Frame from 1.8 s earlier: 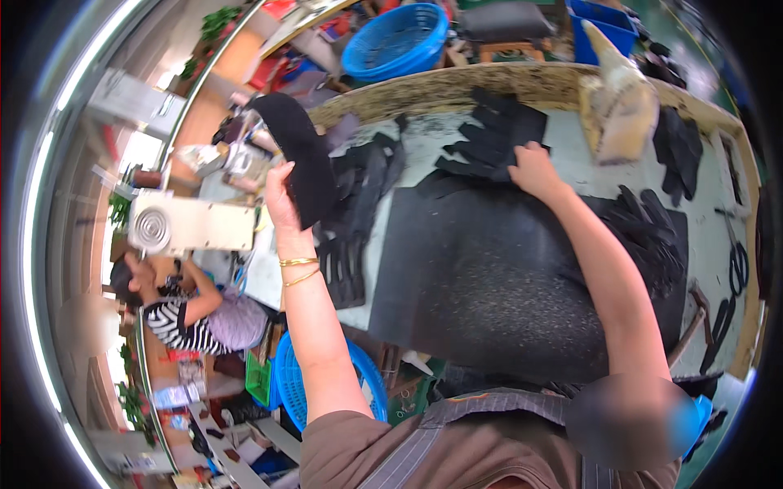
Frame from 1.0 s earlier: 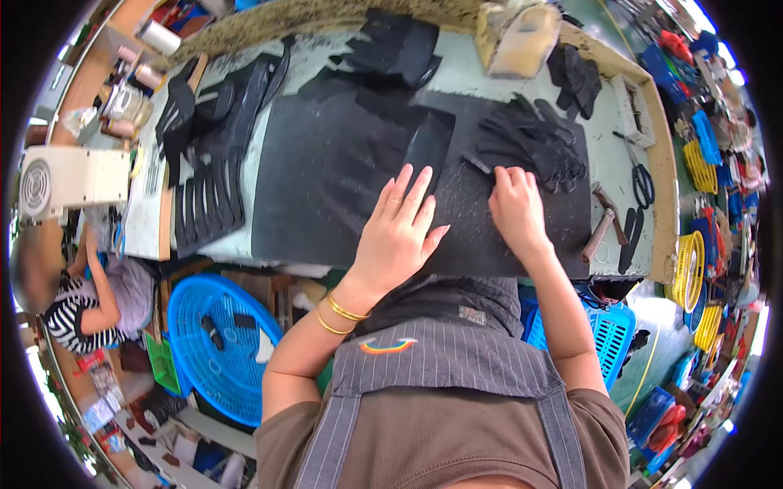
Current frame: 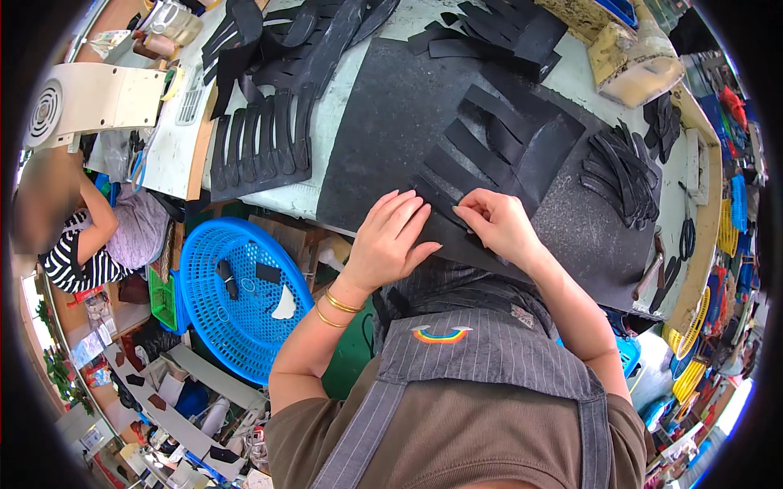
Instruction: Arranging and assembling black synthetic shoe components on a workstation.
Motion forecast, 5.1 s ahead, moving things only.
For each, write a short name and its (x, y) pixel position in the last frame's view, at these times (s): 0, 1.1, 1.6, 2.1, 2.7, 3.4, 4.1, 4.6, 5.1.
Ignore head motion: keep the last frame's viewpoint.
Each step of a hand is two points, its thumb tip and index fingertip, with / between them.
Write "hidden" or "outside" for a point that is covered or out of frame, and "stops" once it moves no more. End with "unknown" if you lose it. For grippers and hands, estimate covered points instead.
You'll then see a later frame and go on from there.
black comb-shaped shoe panel: (502, 159) (508, 168) (505, 172) (507, 161) (510, 162) (508, 171) (509, 182) (509, 170) (507, 172)
narrow black strip: (440, 203) (467, 225) (481, 242) (478, 242) (476, 239) (488, 246) (493, 259) stops
narrow black strip: hidden hidden (616, 165) (454, 194) (466, 205) (487, 209) (489, 224) (477, 223) (477, 220)
narrow black strip: hidden hidden hidden (606, 169) (606, 169) (606, 169) (611, 152) (471, 179) (472, 179)
left hand: (435, 249)/(424, 208) (466, 285)/(475, 234) (489, 300)/(497, 251) (456, 246)/(441, 198) (461, 248)/(442, 201) (484, 270)/(494, 214) (481, 252)/(470, 189) (479, 251)/(456, 192) (481, 249)/(460, 192)
right hand: (458, 213)/(461, 215) (490, 237)/(505, 231) (610, 199)/(614, 190) (461, 193)/(466, 190) (482, 204)/(490, 194) (541, 192)/(559, 190) (611, 177)/(613, 165) (485, 190)/(490, 187) (485, 191)/(491, 186)

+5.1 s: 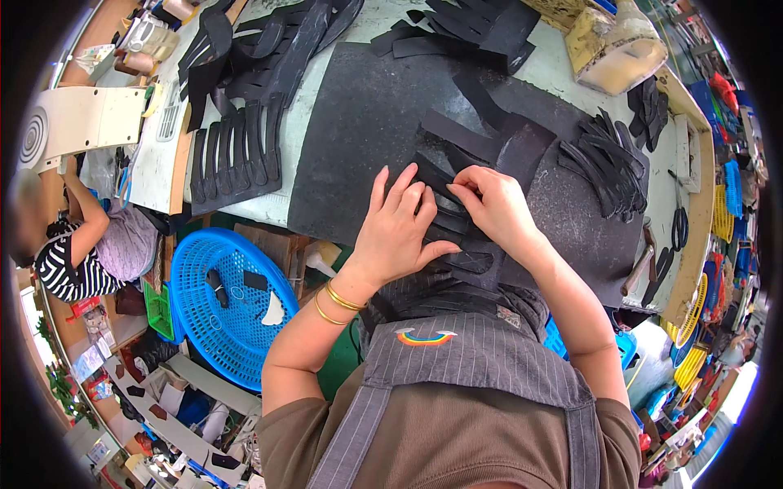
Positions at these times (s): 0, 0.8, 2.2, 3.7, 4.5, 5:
black comb-shaped shoe panel: (477, 169) (473, 184) (471, 178) (470, 190) (470, 164) (473, 163)
narrow black strip: (448, 220) (467, 226) hidden (466, 230) hidden hidden
narrow black strip: (437, 178) (458, 190) (442, 187) (471, 200) hidden hidden
narrow black strip: hidden hidden (580, 158) (467, 171) hidden hidden
left hand: (453, 249)/(429, 192) (463, 255)/(458, 198) (497, 267)/(505, 206) (463, 235)/(451, 170) (489, 242)/(479, 183) (491, 235)/(485, 175)
right hand: (455, 190)/(462, 184) (473, 183)/(482, 162) (584, 180)/(585, 171) (497, 182)/(503, 174) (567, 185)/(572, 174) (568, 181)/(572, 174)

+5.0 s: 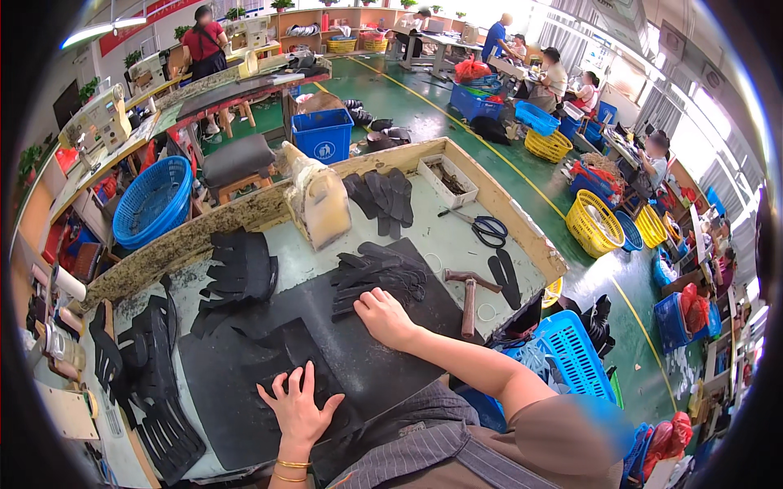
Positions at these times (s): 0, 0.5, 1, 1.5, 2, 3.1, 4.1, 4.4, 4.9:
black comb-shaped shoe panel: (291, 367) (295, 368) (293, 374) (294, 374) (290, 370) (303, 375) (305, 384) stops
narrow black strip: (349, 312) (347, 308) (342, 315) (340, 325) (334, 327) (345, 313) (269, 365) (281, 361) (281, 358)
left hand: (341, 397)/(306, 367) (328, 391)/(309, 367) (327, 392)/(314, 363) (329, 392)/(319, 365) (329, 391)/(318, 363) (309, 394)/(286, 375) (295, 389)/(265, 376) (299, 393)/(267, 376) (317, 389)/(288, 359)
right hand: (364, 317)/(362, 311) (365, 316)/(363, 312) (363, 325)/(358, 317) (363, 334)/(355, 326) (357, 336)/(349, 327) (353, 320)/(350, 315) (274, 363)/(280, 362) (299, 349)/(298, 340) (305, 352)/(303, 343)

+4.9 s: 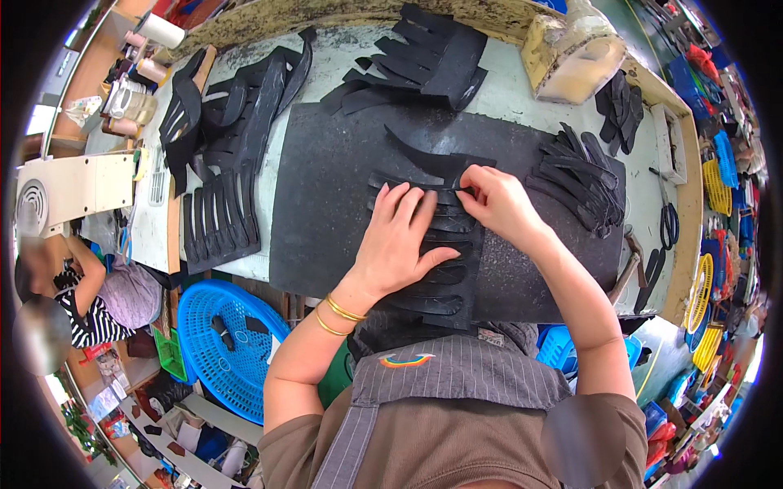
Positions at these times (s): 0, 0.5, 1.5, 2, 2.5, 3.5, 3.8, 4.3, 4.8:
black comb-shaped shoe panel: (434, 238) (433, 233) (432, 242) (427, 242) (425, 244) (437, 236) (427, 244) (419, 243) (206, 241)
narrow black strip: (423, 303) (439, 311) (411, 313) (409, 310) (409, 311) hidden hidden (367, 303) hidden
narrow black strip: (433, 274) (427, 277) (415, 285) (414, 283) (415, 284) hidden hidden (373, 282) hidden
narrow black strip: (438, 246) (434, 250) (424, 259) (423, 260) (423, 260) hidden hidden (388, 263) hidden
narrow black strip: (440, 224) (440, 227) (439, 235) (431, 236) (433, 235) hidden hidden (398, 240) hidden
narrow black strip: (428, 189) (429, 189) (434, 204) (434, 207) (438, 206) (431, 200) (418, 212) (396, 230) hidden
narrow black strip: hidden hidden (414, 165) (409, 163) (436, 173) (435, 181) (414, 204) (416, 195) (135, 219)
left hand: (447, 251)/(440, 198) (468, 255)/(463, 203) (430, 219)/(401, 171) (434, 217)/(406, 174) (429, 212)/(413, 165) (464, 290)/(460, 228) (455, 329)/(461, 273) (434, 321)/(447, 295) (241, 310)/(244, 281)
right hand: (459, 200)/(465, 188) (486, 161)/(490, 143) (423, 163)/(427, 161) (420, 163)/(426, 163) (472, 180)/(478, 171) (455, 152)/(454, 102) (401, 193)/(393, 136) (477, 197)/(469, 167) (209, 181)/(218, 139)

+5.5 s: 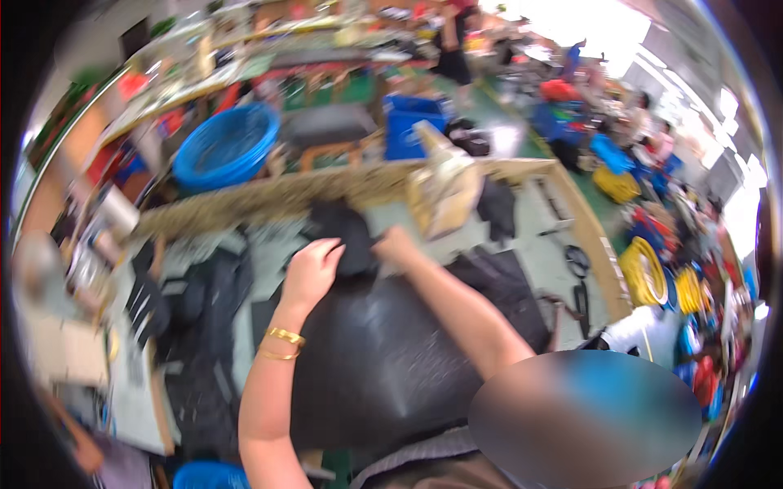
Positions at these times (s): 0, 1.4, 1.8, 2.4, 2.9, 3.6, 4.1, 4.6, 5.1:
black comb-shaped shoe panel: (336, 238) (263, 382) (337, 379) (238, 475) (384, 354) (394, 355) (396, 353) stops
stack of black shoe panels: (340, 232) (249, 351) (310, 337) (357, 233) (342, 247) stops
narrow black strip: hidden hidden hidden hidden hidden (454, 301) (407, 389) (376, 402) (390, 415)
left hand: (346, 251)/(337, 242) (230, 386)/(246, 368) (348, 382)/(345, 381) (215, 473)/(207, 466) (413, 385)/(399, 361) (437, 420)/(425, 393) (424, 429)/(405, 404) (391, 433)/(364, 413) (392, 432)/(367, 411)
right hand: (377, 246)/(383, 242) (372, 292)/(377, 271) (374, 382)/(370, 358) (383, 226)/(383, 235) (480, 309)/(481, 302) (475, 313)/(475, 305) (408, 372)/(402, 365) (393, 403)/(394, 401) (404, 406)/(404, 398)

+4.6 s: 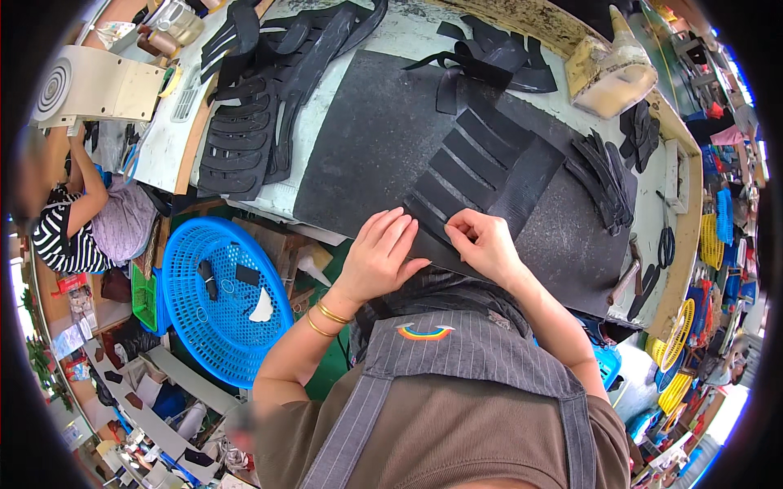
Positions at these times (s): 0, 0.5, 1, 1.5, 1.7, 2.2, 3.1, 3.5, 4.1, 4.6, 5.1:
black comb-shaped shoe panel: (483, 177) (487, 180) (494, 185) (490, 192) (495, 188) (492, 182) (496, 183) (487, 179) (499, 188) (500, 181) (498, 188)
narrow black strip: (431, 220) (436, 243) (452, 249) (451, 241) (467, 252) (461, 252) (464, 249) (470, 254) stops
narrow black strip: hidden hidden hidden (573, 175) (572, 182) (456, 221) (465, 217) (463, 223) (472, 231) (468, 234) (477, 233)
narrow black strip: hidden hidden hidden hidden hidden hidden hidden hidden (476, 202) (459, 193) (479, 202)
left hand: (423, 265)/(412, 224) (424, 265)/(416, 225) (439, 286)/(448, 234) (461, 303)/(480, 264) (467, 293)/(470, 238) (441, 260)/(432, 207) (444, 265)/(445, 208) (467, 287)/(479, 230) (457, 254)/(450, 188) (454, 246)/(444, 188) (460, 246)/(459, 192)
right hand: (447, 232)/(449, 231) (458, 242)/(462, 233) (472, 256)/(480, 250) (579, 201)/(583, 189) (579, 205)/(583, 192) (480, 218)/(481, 211) (492, 233)/(500, 226) (515, 221)/(526, 213) (501, 200)/(501, 193) (463, 195)/(466, 197) (501, 214)/(509, 210)

